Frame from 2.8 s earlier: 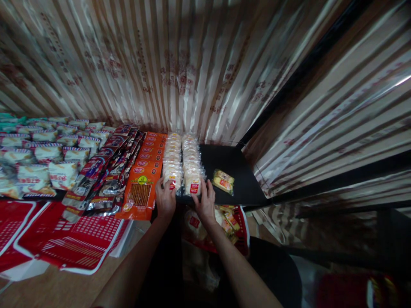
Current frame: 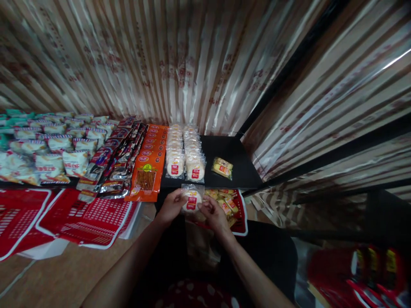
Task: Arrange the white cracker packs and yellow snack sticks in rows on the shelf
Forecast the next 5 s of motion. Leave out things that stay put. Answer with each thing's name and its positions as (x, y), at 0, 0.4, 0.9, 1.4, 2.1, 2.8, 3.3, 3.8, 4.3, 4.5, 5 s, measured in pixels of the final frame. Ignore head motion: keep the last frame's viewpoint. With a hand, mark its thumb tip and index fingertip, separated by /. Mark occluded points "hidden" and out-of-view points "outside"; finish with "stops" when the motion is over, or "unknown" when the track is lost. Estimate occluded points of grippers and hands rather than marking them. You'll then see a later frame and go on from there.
white round cracker pack: (191, 200) (177, 178) (174, 172) (176, 172) (176, 168) (176, 169) (176, 169) (176, 169) hidden hidden hidden
white round cracker pack: (195, 205) (195, 205) (195, 205) (195, 205) (195, 205) (197, 203) (197, 204) (200, 200) (176, 175) stops
left hand: (190, 197)/(190, 195) (173, 188)/(167, 176) (177, 180)/(169, 169) (176, 178)/(170, 168) (178, 176)/(171, 166) (196, 215)/(202, 211) (197, 221)/(200, 214) (196, 212)/(193, 200) (177, 184)/(170, 176) (177, 182)/(170, 174) (178, 180)/(167, 170)
right hand: (199, 205)/(199, 201) (184, 183)/(184, 184) (182, 177)/(180, 176) (199, 177)/(206, 167) (198, 178)/(206, 168) (207, 206)/(204, 197) unknown

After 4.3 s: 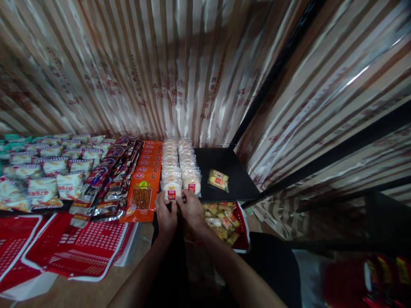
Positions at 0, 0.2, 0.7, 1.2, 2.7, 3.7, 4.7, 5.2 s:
white round cracker pack: hidden hidden hidden hidden hidden (210, 232) (188, 216) (177, 202)
left hand: (173, 201)/(166, 192) (172, 198)/(166, 190) (173, 196)/(163, 186) (174, 193)/(164, 184) (199, 251)/(204, 239) (201, 236)/(205, 232) (182, 214)/(180, 204) (173, 201)/(171, 185)
right hand: (179, 197)/(179, 194) (179, 196)/(178, 191) (193, 194)/(200, 183) (193, 192)/(201, 181) unknown

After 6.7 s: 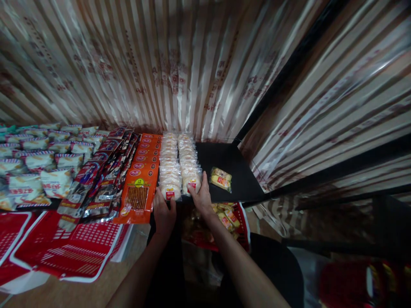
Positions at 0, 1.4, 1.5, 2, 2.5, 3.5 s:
right hand: (191, 185)/(204, 172) (178, 190)/(197, 173) (178, 189)/(196, 173) (177, 188)/(195, 173) (180, 193)/(198, 177) (189, 185)/(201, 174)

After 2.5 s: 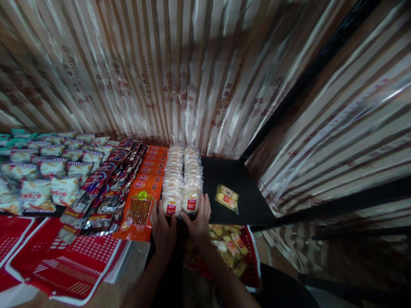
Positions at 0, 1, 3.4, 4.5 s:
left hand: (172, 213)/(161, 200) (174, 211)/(159, 198) (188, 203)/(177, 188) (185, 202)/(176, 188)
right hand: (183, 211)/(203, 194) (193, 203)/(206, 191) (207, 159)/(204, 156) unknown

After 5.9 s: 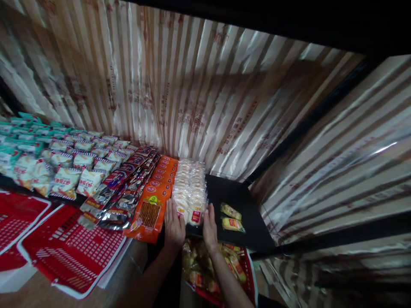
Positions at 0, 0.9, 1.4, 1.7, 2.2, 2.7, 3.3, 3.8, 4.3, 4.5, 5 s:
white round cracker pack: (180, 210) (179, 217) (179, 216) (178, 216) (181, 217) (184, 220) (181, 219) (182, 221) (181, 224) (181, 214) (181, 217)
left hand: (181, 217)/(175, 203) (160, 203)/(160, 191) (165, 199)/(165, 189) (165, 198)/(165, 187) (175, 195)/(173, 185) (180, 197)/(178, 188) (171, 187)/(169, 180) (176, 190)/(176, 183) (177, 193)/(175, 184) (183, 215)/(177, 197) (187, 224)/(182, 207)
right hand: (206, 212)/(211, 205) (182, 219)/(182, 206) (182, 219)/(182, 206) (181, 220)/(182, 206) (211, 209)/(216, 204) (206, 203)/(208, 198) (207, 203)/(210, 199) (216, 199)/(214, 195) (212, 199)/(209, 193) (215, 201)/(212, 197) (210, 201)/(209, 196)

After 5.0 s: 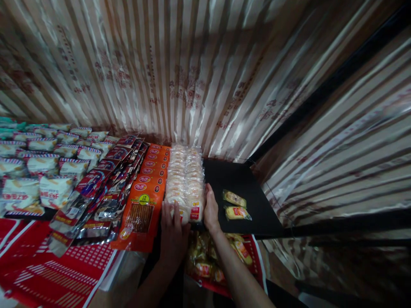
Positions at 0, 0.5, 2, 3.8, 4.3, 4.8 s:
left hand: (186, 223)/(177, 205) (188, 218)/(176, 202) (183, 213)/(171, 201) unknown
right hand: (211, 192)/(208, 185) (206, 198)/(211, 190) (173, 154)/(173, 149) (184, 140)/(183, 145) (190, 143)/(191, 151) unknown

